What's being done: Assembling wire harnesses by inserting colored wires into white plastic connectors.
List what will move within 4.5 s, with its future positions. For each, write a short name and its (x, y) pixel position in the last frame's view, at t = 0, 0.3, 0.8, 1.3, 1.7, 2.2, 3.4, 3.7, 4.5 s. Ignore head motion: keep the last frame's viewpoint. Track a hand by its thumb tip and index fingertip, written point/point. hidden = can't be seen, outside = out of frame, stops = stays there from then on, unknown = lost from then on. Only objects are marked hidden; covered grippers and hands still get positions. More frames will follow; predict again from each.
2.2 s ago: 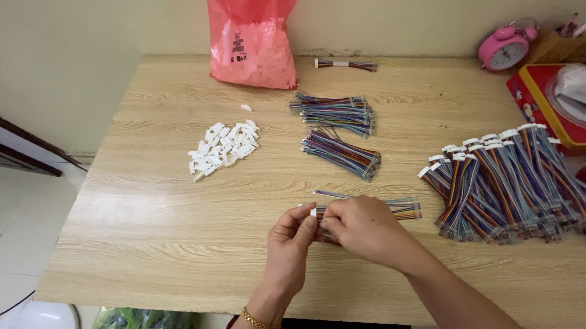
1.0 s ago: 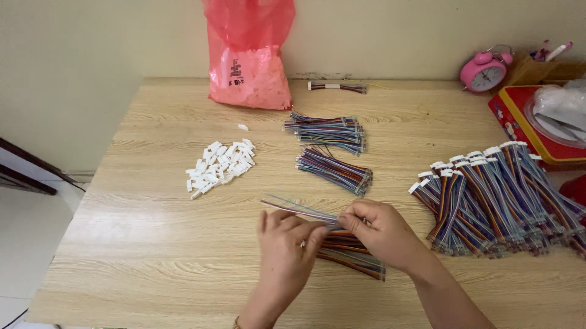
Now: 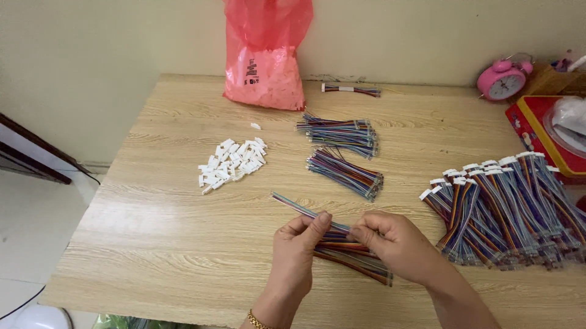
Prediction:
strip of blue, gray and purple wires: (319, 218) (332, 224) (335, 229) (336, 225) (339, 226) stops
left hand: (323, 217)/(326, 225) (298, 209)/(302, 218) (325, 222)/(329, 231) (327, 227)/(334, 229) (327, 227)/(333, 226) (324, 226)/(330, 229) (321, 222)/(330, 227) (321, 222)/(329, 229) (326, 226)/(333, 232)
right hand: (354, 230)/(354, 242) (373, 233)/(370, 245) (336, 233)/(332, 228) (340, 233)/(341, 238) (344, 232)/(343, 238) (342, 232)/(344, 236) (346, 236)/(351, 246) (344, 236)/(344, 241) (339, 236)/(341, 243)

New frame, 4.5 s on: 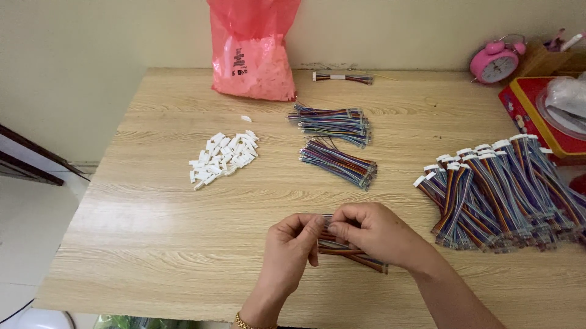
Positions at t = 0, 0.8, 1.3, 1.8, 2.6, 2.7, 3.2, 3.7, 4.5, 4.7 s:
multicolored wire harness with white connector: (333, 240) (350, 243) (342, 239) (340, 240) stops
left hand: (319, 218)/(327, 225) (315, 238)/(318, 241) (308, 221)/(318, 224) (308, 222)/(316, 226) (311, 224)/(319, 226) (313, 225)/(320, 225) (311, 226)/(320, 224) (312, 226)/(322, 225) stops

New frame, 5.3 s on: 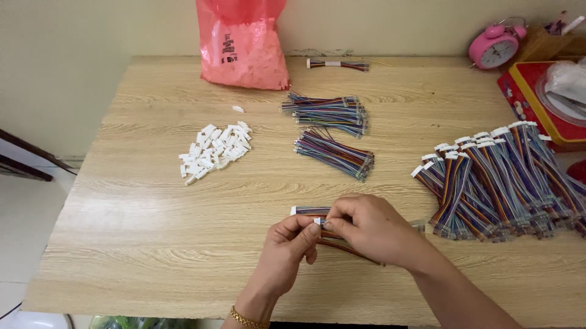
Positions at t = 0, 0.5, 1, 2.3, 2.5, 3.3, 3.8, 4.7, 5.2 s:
multicolored wire harness with white connector: (362, 228) (346, 208) (343, 183) hidden hidden hidden (315, 207) stops
bunch of multicolored wires: hidden hidden (336, 149) (299, 193) (306, 189) (303, 196) (309, 204) (328, 215) (325, 219)
strip of blue, gray and purple wires: hidden hidden hidden hidden hidden hidden (316, 190) (327, 203) (330, 195)
left hand: (315, 225)/(322, 228) (304, 218)/(309, 215) (302, 213)/(289, 193) (327, 210)/(328, 213) (326, 210)/(331, 210) (320, 206)/(327, 211) (308, 202)/(313, 213) (292, 195)/(297, 201) (312, 208)/(319, 208)
right hand: (328, 226)/(335, 227) (335, 194)/(335, 196) (357, 160)/(367, 151) (343, 212)/(334, 213) (339, 215)/(335, 214) (343, 220)/(339, 218) (353, 222)/(352, 223) (365, 209)/(375, 186) (324, 216)/(317, 214)

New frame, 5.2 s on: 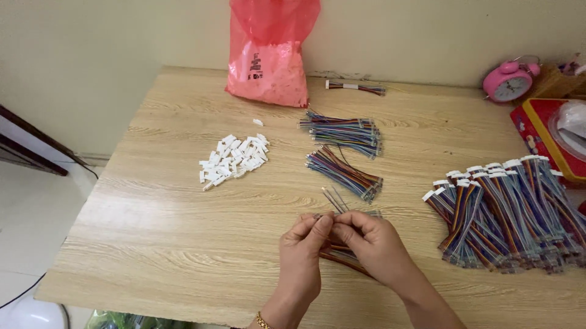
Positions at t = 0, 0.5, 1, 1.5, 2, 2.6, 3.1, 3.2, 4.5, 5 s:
strip of blue, gray and purple wires: (342, 208) (360, 205) (369, 207) (375, 207) (378, 208) (378, 207) (340, 211) (343, 208) (333, 205) (329, 205)
left hand: (326, 220)/(332, 221) (327, 221)/(332, 221) (326, 222)/(332, 224) (325, 225)/(332, 227) (325, 225)/(328, 230) (313, 217)/(328, 231) (321, 221)/(330, 224) (320, 221)/(328, 224) (309, 223)/(315, 209) (236, 180)/(233, 173)
right hand: (336, 228)/(329, 226) (340, 225)/(336, 225) (342, 229)/(339, 230) (343, 231)/(342, 231) (343, 231)/(342, 232) (344, 232)/(342, 238) (337, 227)/(333, 227) (334, 226)/(330, 226) (329, 224)/(331, 233) (326, 223)/(325, 229)

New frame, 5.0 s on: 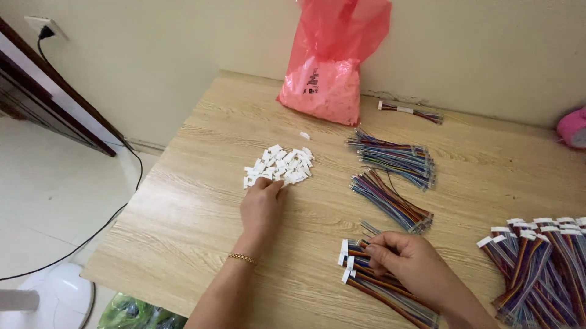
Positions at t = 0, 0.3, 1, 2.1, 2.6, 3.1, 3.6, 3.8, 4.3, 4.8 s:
bunch of multicolored wires: (383, 251) (383, 251) (391, 260) (429, 286) (437, 287) (447, 289) stops
white plastic connector: hidden hidden (358, 251) (372, 257) stops
strip of blue, gray and purple wires: (376, 231) (375, 230) (376, 233) (407, 251) (414, 251) (422, 251) (419, 252) (419, 251) (415, 251) (421, 252)
left hand: (283, 190)/(281, 183) (285, 190)/(283, 188) (358, 254)/(360, 235) (367, 256)/(378, 242) (368, 255)/(379, 242) (371, 257)/(380, 243) stops
right hand: (372, 249)/(369, 255) (373, 248)/(369, 254) (371, 252)/(366, 257) (392, 278)/(395, 285) (395, 276)/(396, 282) (400, 277)/(402, 282) (399, 275)/(400, 281) stops

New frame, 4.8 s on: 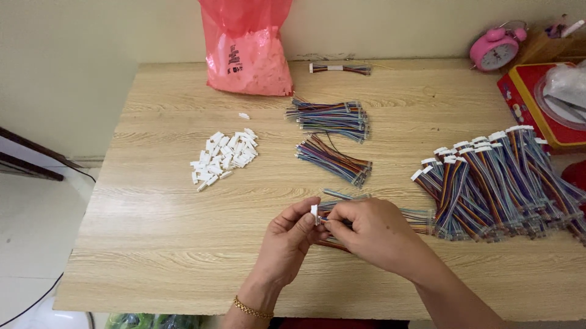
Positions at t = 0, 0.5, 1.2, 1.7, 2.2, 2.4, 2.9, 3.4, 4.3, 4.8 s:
bunch of multicolored wires: (371, 222) (371, 222) (370, 221) (370, 219) (371, 217) (370, 216) (366, 216) (365, 214) (321, 209) (334, 219)
white plastic connector: (314, 214) (314, 213) (315, 215) (317, 214) (317, 211) (317, 212) (314, 214) (313, 209) (265, 201) hidden
strip of blue, gray and purple wires: (346, 196) (348, 196) (342, 196) (337, 198) (345, 195) (337, 199) (332, 199) (333, 195) (323, 192) (310, 194)
left hand: (311, 215)/(318, 201) (310, 214)/(318, 201) (312, 219)/(318, 206) (315, 219)/(321, 205) (314, 216)/(319, 203) (313, 218)/(318, 205) (313, 220)/(317, 207) (311, 214)/(315, 202) (262, 204)/(260, 186) (315, 209)/(310, 208)
right hand: (329, 224)/(332, 225) (328, 225)/(337, 227) (329, 226)/(332, 221) (328, 226)/(335, 226) (329, 221)/(336, 222) (326, 223)/(335, 227) (324, 224)/(333, 229) (320, 219)/(329, 222) (353, 202)/(353, 208) (341, 205)/(341, 210)

